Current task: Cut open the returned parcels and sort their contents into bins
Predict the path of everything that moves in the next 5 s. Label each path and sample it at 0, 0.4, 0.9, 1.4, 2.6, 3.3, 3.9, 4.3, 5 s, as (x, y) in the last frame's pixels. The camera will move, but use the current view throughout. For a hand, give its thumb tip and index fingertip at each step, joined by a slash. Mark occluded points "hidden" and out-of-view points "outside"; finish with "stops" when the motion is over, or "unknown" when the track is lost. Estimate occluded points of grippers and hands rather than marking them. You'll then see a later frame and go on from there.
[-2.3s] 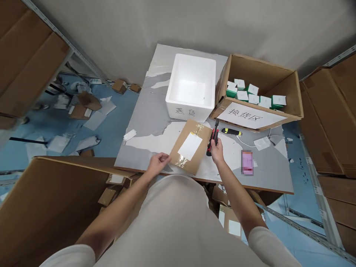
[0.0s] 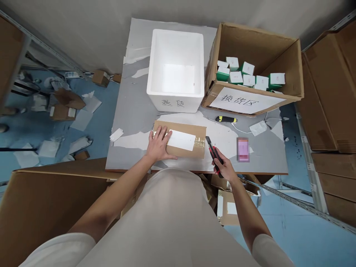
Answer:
red and black utility knife: (214, 156) (217, 165) (228, 163) (212, 148) (213, 152) (213, 135) (174, 139) (181, 139) (232, 142)
left hand: (176, 156)/(172, 132) (176, 156)/(172, 132) (172, 152)/(162, 127) (156, 149)/(156, 143) (158, 158)/(159, 153) (168, 151)/(163, 141) (172, 156)/(173, 149) stops
right hand: (214, 159)/(216, 148) (217, 168)/(215, 155) (223, 168)/(222, 162) (209, 152)/(208, 148) (210, 157)/(210, 153) (209, 141)/(209, 136) (173, 142)/(176, 139) (188, 141)/(184, 140) (234, 149)/(233, 147)

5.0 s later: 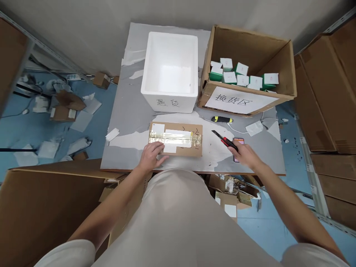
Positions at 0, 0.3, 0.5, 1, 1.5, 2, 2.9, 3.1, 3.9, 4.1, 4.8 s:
taped cardboard parcel: (175, 139) (176, 139) (177, 139) (178, 140) (178, 140) (175, 139) (173, 143) (173, 142) (169, 144) stops
red and black utility knife: (226, 142) (214, 152) (215, 153) (212, 154) (215, 163) (209, 151) (196, 136) (202, 156) (205, 139) (207, 156) (207, 165)
left hand: (168, 156)/(166, 146) (173, 158)/(168, 134) (174, 157)/(168, 134) (174, 157)/(169, 134) (174, 156)/(169, 133) (166, 151)/(156, 136) (159, 157)/(156, 153) (161, 136)/(157, 126) (150, 149)/(140, 147) (157, 152)/(148, 139) (167, 163)/(165, 137)
right hand: (228, 148)/(228, 147) (214, 153)/(215, 142) (214, 154)/(213, 142) (216, 161)/(214, 147) (218, 169)/(217, 156) (208, 153)/(208, 150) (195, 137)/(195, 135) (201, 156)/(200, 155) (205, 143)/(204, 139) (205, 155)/(210, 146) (205, 165)/(207, 154)

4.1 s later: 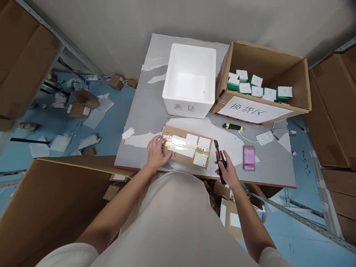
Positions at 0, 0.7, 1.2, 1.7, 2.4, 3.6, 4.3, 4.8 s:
taped cardboard parcel: (186, 147) (186, 147) (185, 146) (185, 143) (184, 145) (187, 144) (183, 140) (183, 139)
red and black utility knife: (220, 161) (219, 169) (219, 171) (235, 169) (216, 155) (208, 160) stops
left hand: (173, 153)/(166, 140) (181, 164)/(180, 139) (182, 162)/(180, 138) (183, 160)/(180, 137) (179, 165)/(179, 153) (180, 170)/(182, 152) (176, 165)/(176, 148) (171, 160)/(169, 139)
right hand: (219, 160)/(222, 152) (218, 170)/(219, 159) (218, 174)/(217, 163) (233, 173)/(238, 162) (216, 149)/(222, 141) (196, 133)/(191, 129) (168, 125)/(170, 126) (194, 133)/(190, 127)

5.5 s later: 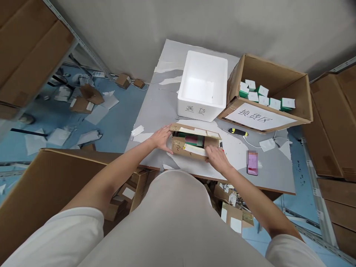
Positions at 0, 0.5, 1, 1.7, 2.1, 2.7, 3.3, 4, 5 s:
taped cardboard parcel: (195, 142) (199, 142) (199, 138) (197, 135) (196, 135) (196, 135) (197, 145) (200, 131) (202, 127)
green and white product box: (192, 139) (192, 139) (192, 139) (192, 139) (189, 134) (196, 135) (201, 132) (203, 159) (194, 160)
left hand: (172, 154)/(176, 129) (174, 152)/(178, 127) (198, 149)/(194, 148) (181, 150)/(181, 120) (178, 150)/(179, 120) (178, 147)/(177, 119) (184, 171)/(186, 145) (181, 148)/(186, 134) (191, 168)/(189, 146)
right hand: (208, 157)/(206, 152) (213, 166)/(212, 161) (204, 143)/(202, 143) (215, 149)/(218, 131) (196, 144)/(192, 135) (181, 139)/(176, 133) (203, 139)/(203, 132) (204, 166)/(206, 159) (204, 164)/(206, 150)

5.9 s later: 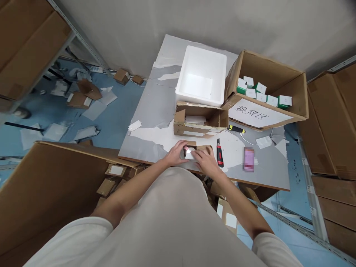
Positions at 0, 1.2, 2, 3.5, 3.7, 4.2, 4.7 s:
green and white product box: (190, 153) (190, 155) (196, 161) (220, 147) stops
pink bottle with steel cap: hidden (189, 156) (205, 148) (205, 147) (206, 146) (209, 144) (213, 144)
left hand: (189, 163)/(189, 143) (191, 165)/(191, 147) (193, 171)/(185, 140) (185, 160)/(195, 161) (187, 161)/(195, 156) (185, 154)/(198, 159) (192, 153)/(199, 153)
right hand: (196, 160)/(191, 154) (190, 158)/(189, 153) (225, 138)/(217, 124) (223, 132)/(216, 120) (222, 131)/(217, 120) (233, 130)/(224, 121) (236, 138)/(226, 119)

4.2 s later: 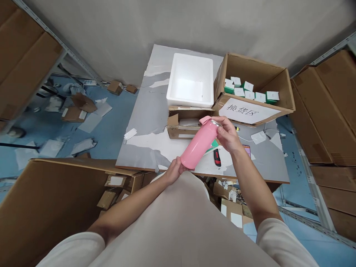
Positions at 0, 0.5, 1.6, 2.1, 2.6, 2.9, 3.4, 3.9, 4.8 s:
green and white product box: (212, 146) (212, 146) (202, 150) (202, 153) (194, 156) (192, 156) stops
pink bottle with steel cap: (200, 144) (205, 144) (235, 134) (241, 141) (213, 155) (199, 155) (190, 156) hidden hidden
left hand: (179, 156)/(193, 160) (185, 155)/(193, 154) (207, 157)/(201, 148) (193, 162)/(193, 150) (191, 163)/(189, 153) (193, 164)/(188, 148) (195, 164)/(190, 149) (192, 163)/(191, 152) (194, 166)/(189, 146)
right hand: (219, 129)/(212, 120) (223, 135)/(214, 118) (245, 137)/(251, 119) (246, 146)/(262, 139) (216, 167)/(224, 151) (197, 163)/(198, 150) (187, 163)/(192, 153) (197, 161)/(195, 152) (188, 165)/(185, 151)

